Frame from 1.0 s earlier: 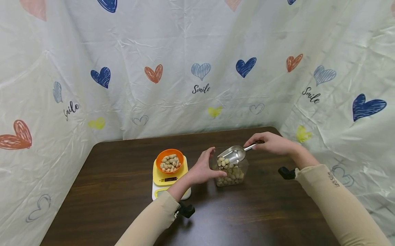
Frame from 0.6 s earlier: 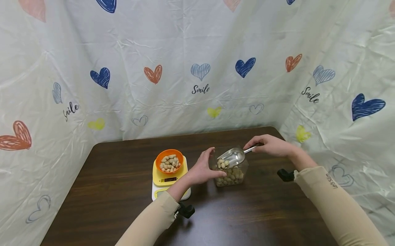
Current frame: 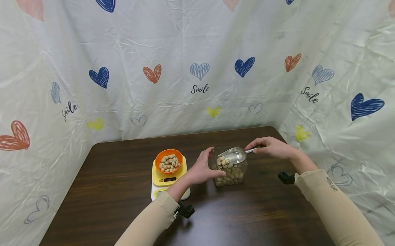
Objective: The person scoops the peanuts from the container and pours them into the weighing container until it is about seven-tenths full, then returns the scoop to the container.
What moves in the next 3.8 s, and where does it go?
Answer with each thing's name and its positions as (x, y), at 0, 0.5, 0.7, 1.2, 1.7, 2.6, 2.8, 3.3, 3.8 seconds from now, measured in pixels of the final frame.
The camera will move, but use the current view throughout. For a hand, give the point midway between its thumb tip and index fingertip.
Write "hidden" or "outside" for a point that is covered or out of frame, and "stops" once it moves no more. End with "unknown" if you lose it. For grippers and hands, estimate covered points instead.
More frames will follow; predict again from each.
metal scoop: (236, 155) (236, 151) (235, 148) (231, 146) (221, 143) (198, 142) (194, 143) (187, 145) (184, 146)
scoopful of peanuts: (223, 161) (222, 156) (222, 153) (217, 150) (207, 146) (184, 146) (181, 147) (175, 150) (171, 157)
left hand: (225, 160) (224, 159) (220, 159) (199, 156) (169, 155) (164, 161) (167, 162) stops
right hand: (255, 150) (256, 147) (256, 145) (252, 143) (243, 141) (219, 139) (215, 140) (207, 141) (202, 140)

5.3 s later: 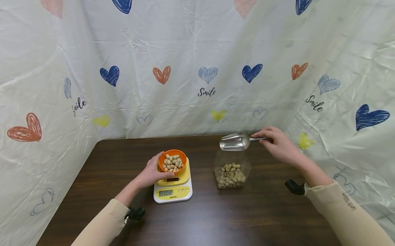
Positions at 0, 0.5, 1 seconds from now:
metal scoop: (238, 142) (238, 155) (231, 167)
right hand: (261, 138) (258, 150) (247, 158)

